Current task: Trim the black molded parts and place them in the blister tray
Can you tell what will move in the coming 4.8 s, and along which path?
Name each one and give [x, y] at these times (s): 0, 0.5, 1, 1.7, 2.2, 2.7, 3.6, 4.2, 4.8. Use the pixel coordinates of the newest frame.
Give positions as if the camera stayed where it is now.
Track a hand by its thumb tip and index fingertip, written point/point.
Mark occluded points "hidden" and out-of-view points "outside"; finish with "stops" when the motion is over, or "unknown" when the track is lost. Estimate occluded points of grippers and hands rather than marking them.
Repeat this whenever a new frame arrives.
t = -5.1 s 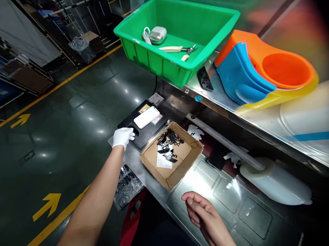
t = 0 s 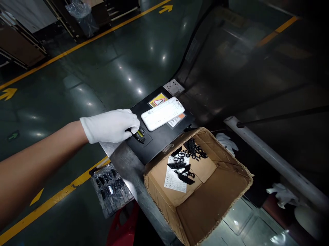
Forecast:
black molded plastic part: [138, 132] outside hidden hidden hidden hidden hidden hidden hidden
left hand: [130, 131]/[128, 136] outside unknown

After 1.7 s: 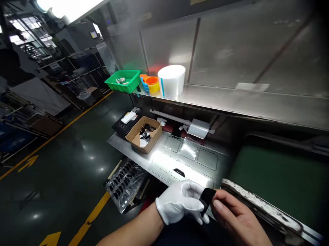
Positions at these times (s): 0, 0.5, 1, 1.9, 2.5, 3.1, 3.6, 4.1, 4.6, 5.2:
black molded plastic part: [207, 200] [183, 182] [181, 167] [184, 170] [185, 187] [182, 189] [187, 175] [178, 169] [180, 171] [180, 171]
slim cream-handled trimming knife: [219, 196] [219, 196] [219, 196] [219, 196] [219, 196] [219, 196] [219, 196] [219, 196] [219, 196] [206, 188]
left hand: [206, 210]/[208, 195] [188, 189]/[192, 180] [165, 156]/[182, 159] unknown
right hand: [213, 201]/[209, 201] [190, 185]/[187, 181] [191, 178]/[190, 178] [191, 175]/[190, 176] [187, 195]/[188, 198] [191, 191]/[186, 188] [193, 180]/[192, 181] [185, 169]/[185, 170] [190, 173]/[191, 175] [206, 193]/[205, 186]

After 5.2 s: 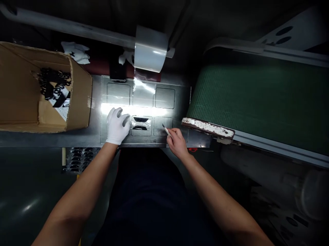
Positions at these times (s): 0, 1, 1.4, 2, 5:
black molded plastic part: [140, 128] [140, 128] [142, 128] [146, 164] [91, 153]
left hand: [129, 121]/[129, 117] [132, 125]/[132, 119] [143, 132]/[142, 128] [142, 160]/[143, 156] [92, 148]/[94, 149]
right hand: [168, 135]/[166, 128] [176, 133]/[171, 128] [173, 138]/[172, 128] [151, 165]/[148, 163] unknown

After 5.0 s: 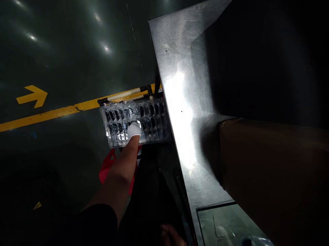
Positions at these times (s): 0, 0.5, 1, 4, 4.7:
left hand: [140, 124]/[137, 125] [139, 128]/[136, 128] outside unknown

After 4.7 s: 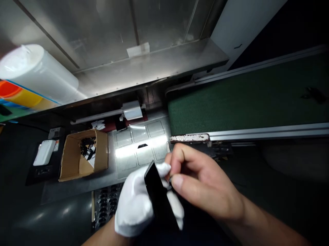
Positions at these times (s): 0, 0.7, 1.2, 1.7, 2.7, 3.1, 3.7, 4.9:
black molded plastic part: [160, 198] [153, 175] [150, 182] [112, 177] [100, 171] [100, 176] [107, 188] [250, 212]
slim cream-handled trimming knife: hidden hidden hidden hidden [162, 148] [119, 168] [104, 186] [292, 229]
left hand: [159, 190]/[181, 177] [140, 174]/[162, 165] [146, 188]/[155, 168] [114, 180]/[117, 169] [101, 172]/[106, 164] [95, 173]/[110, 161] [101, 189]/[121, 167] [252, 209]/[248, 190]
right hand: [171, 180]/[177, 177] [172, 179]/[162, 179] [155, 177]/[154, 173] [115, 176]/[119, 175] [163, 151]/[167, 148] [133, 172]/[126, 164] [125, 184]/[117, 176] [271, 222]/[242, 202]

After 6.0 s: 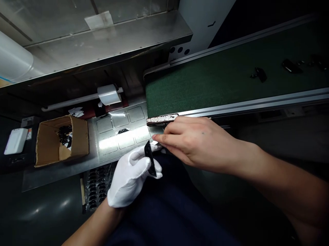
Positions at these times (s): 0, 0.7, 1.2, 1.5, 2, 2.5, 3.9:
black molded plastic part: [150, 159] [145, 148] [136, 135] [139, 135] [139, 136] [137, 143] [145, 166]
slim cream-handled trimming knife: [158, 144] [163, 141] [154, 143] [156, 145] [157, 145] [159, 144] [157, 128]
left hand: [151, 157]/[157, 147] [146, 146]/[151, 135] [134, 134]/[136, 127] [138, 135]/[137, 126] [141, 137]/[138, 129] [138, 142]/[136, 136] [146, 163]/[146, 162]
right hand: [165, 143]/[156, 138] [172, 142]/[164, 138] [162, 141]/[161, 139] [165, 141]/[165, 141] [167, 143]/[167, 144] [163, 142]/[156, 140] [161, 179]/[163, 178]

